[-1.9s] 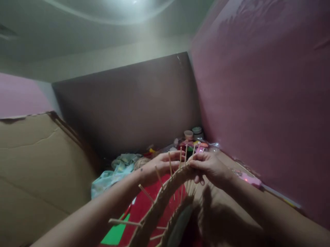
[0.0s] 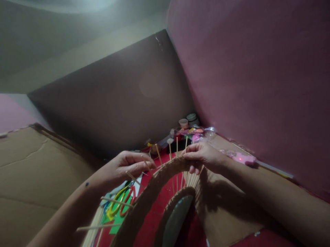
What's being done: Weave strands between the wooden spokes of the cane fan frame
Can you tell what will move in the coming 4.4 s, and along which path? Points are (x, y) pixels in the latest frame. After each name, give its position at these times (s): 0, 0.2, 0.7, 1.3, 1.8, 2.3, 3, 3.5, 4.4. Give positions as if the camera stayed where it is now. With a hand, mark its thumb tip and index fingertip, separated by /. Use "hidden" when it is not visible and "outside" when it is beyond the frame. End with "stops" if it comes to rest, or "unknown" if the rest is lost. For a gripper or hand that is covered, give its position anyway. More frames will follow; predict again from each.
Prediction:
cardboard fan frame with wooden spokes: (159, 196) (160, 197) (160, 195) (152, 211) (152, 210) (150, 212) (143, 223) (137, 237) (136, 242)
jute twine strand: (164, 163) (165, 164) (168, 162) (150, 169) (150, 160) (143, 176) (140, 190) (134, 195) (128, 212)
ball of jute twine: hidden hidden hidden hidden (137, 168) outside stops
left hand: (149, 166)/(153, 172) (157, 172)/(157, 178) (157, 171)/(163, 172) (140, 174)/(140, 180) (136, 148)/(137, 154) (127, 181)/(120, 190) (128, 203)/(126, 209) (120, 210)/(124, 213) (112, 239)/outside
right hand: (183, 156)/(181, 159) (182, 157)/(183, 160) (189, 148)/(187, 139) (162, 168)/(157, 170) (163, 167)/(158, 170) (164, 168)/(160, 171) (164, 169)/(158, 150) (146, 191)/(142, 189) (146, 191)/(143, 195)

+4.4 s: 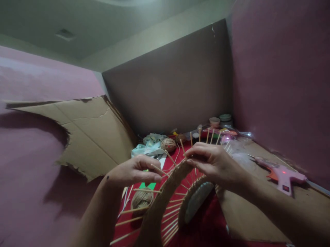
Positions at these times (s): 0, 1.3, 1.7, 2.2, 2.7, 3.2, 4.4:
cardboard fan frame with wooden spokes: (178, 189) (171, 198) (170, 199) (169, 199) (174, 180) (168, 182) (169, 189)
jute twine strand: (173, 169) (153, 177) (156, 178) (161, 185) (166, 162) (166, 165) (151, 181)
left hand: (161, 180)/(158, 185) (135, 194)/(139, 189) (129, 197)/(140, 175) (149, 201)/(155, 198) (159, 178)/(163, 172) (159, 181)/(166, 176) (139, 193)/(139, 191)
right hand: (188, 160)/(185, 161) (177, 168)/(177, 174) (176, 166)/(175, 172) (176, 168)/(177, 173) (179, 151)/(178, 154) (175, 157)/(169, 151) (165, 173)/(166, 179)

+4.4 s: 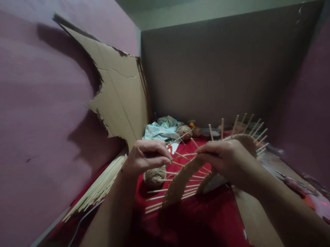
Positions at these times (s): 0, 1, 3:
cardboard fan frame with wooden spokes: (201, 172) (203, 171) (239, 148)
jute twine strand: (183, 156) (180, 156) (187, 144)
left hand: (170, 163)/(172, 161) (157, 166)/(164, 150) (201, 120)/(196, 117)
right hand: (200, 154)/(197, 160) (201, 155)/(198, 160) (202, 162)/(203, 172)

